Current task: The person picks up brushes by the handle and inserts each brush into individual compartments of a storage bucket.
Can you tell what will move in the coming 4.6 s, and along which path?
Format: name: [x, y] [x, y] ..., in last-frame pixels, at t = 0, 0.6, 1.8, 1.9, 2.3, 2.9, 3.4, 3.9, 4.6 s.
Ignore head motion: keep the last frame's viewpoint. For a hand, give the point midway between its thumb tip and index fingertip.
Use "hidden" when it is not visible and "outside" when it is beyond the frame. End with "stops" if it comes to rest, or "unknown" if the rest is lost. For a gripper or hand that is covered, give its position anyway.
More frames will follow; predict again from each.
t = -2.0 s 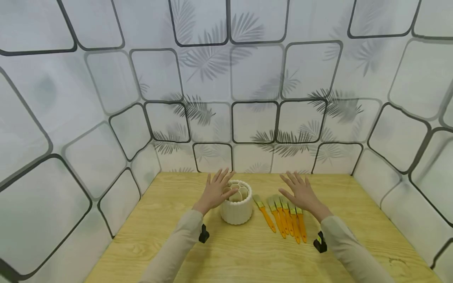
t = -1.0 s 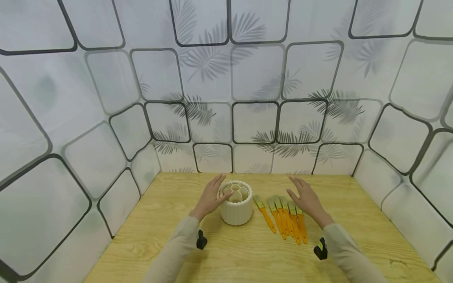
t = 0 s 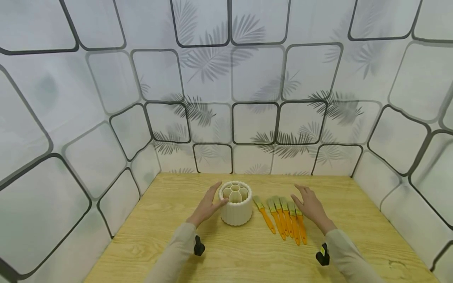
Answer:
left hand: [224, 190] [223, 194] [222, 200] [222, 200] [223, 201] stops
right hand: [293, 190] [296, 195] [300, 211] [301, 213] [301, 217] [300, 219] stops

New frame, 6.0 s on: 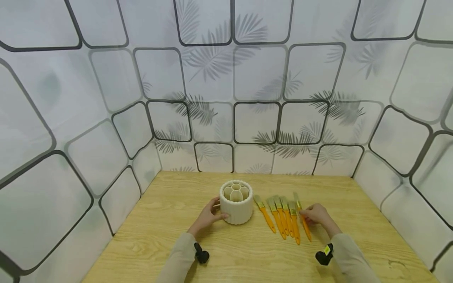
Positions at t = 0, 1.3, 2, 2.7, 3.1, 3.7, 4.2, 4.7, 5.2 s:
orange-handled paintbrush: [302, 217] [301, 210] [300, 205] [299, 201] [298, 199] [295, 196] [289, 193] [286, 189] [280, 185]
right hand: [302, 214] [301, 207] [299, 202] [299, 197] [297, 196] [294, 195] [288, 192] [285, 189] [279, 187]

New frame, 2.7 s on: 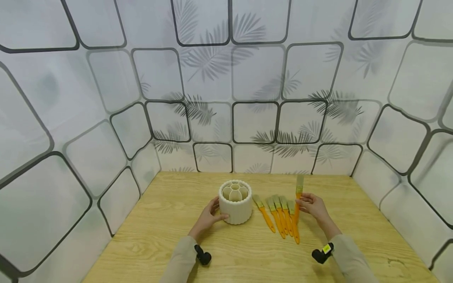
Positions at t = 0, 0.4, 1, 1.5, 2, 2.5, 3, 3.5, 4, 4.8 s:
orange-handled paintbrush: [298, 200] [297, 199] [294, 195] [288, 192] [285, 188] [279, 185] [272, 182] [268, 179] [266, 176] [260, 173]
right hand: [298, 196] [296, 196] [293, 194] [287, 191] [284, 188] [278, 186] [271, 183] [268, 180] [265, 177] [260, 175]

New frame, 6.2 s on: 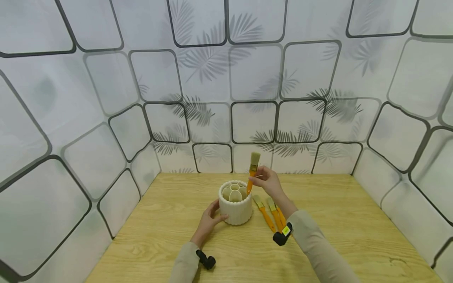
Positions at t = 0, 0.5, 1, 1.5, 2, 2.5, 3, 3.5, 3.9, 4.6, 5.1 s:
orange-handled paintbrush: [252, 174] [250, 175] [249, 177] [248, 179] [246, 181] [246, 185] stops
right hand: [251, 176] [250, 176] [249, 179] [247, 182] [245, 183] [252, 176] [258, 178] [261, 180] [265, 181] [271, 184] [274, 186]

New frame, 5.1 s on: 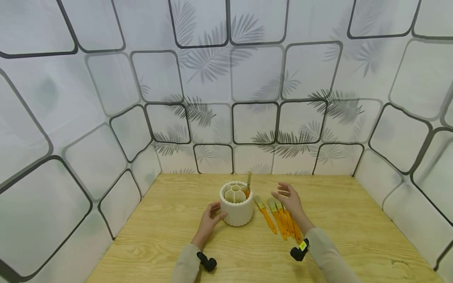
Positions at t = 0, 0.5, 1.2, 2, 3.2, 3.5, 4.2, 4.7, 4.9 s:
right hand: [275, 187] [278, 189] [282, 192] [286, 195] [292, 201] [293, 203] [294, 207] [295, 211] [295, 211]

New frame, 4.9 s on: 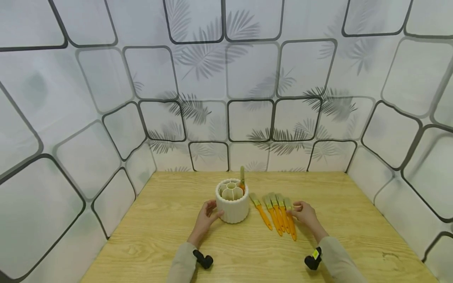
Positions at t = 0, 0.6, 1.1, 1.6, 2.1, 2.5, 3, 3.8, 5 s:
orange-handled paintbrush: [291, 219] [291, 218] [290, 218] [291, 217] [292, 216] [293, 216] [293, 215] [292, 211] [289, 203]
right hand: [290, 208] [290, 211] [290, 211] [290, 212] [289, 214] [290, 212] [290, 212] [290, 207] [288, 195]

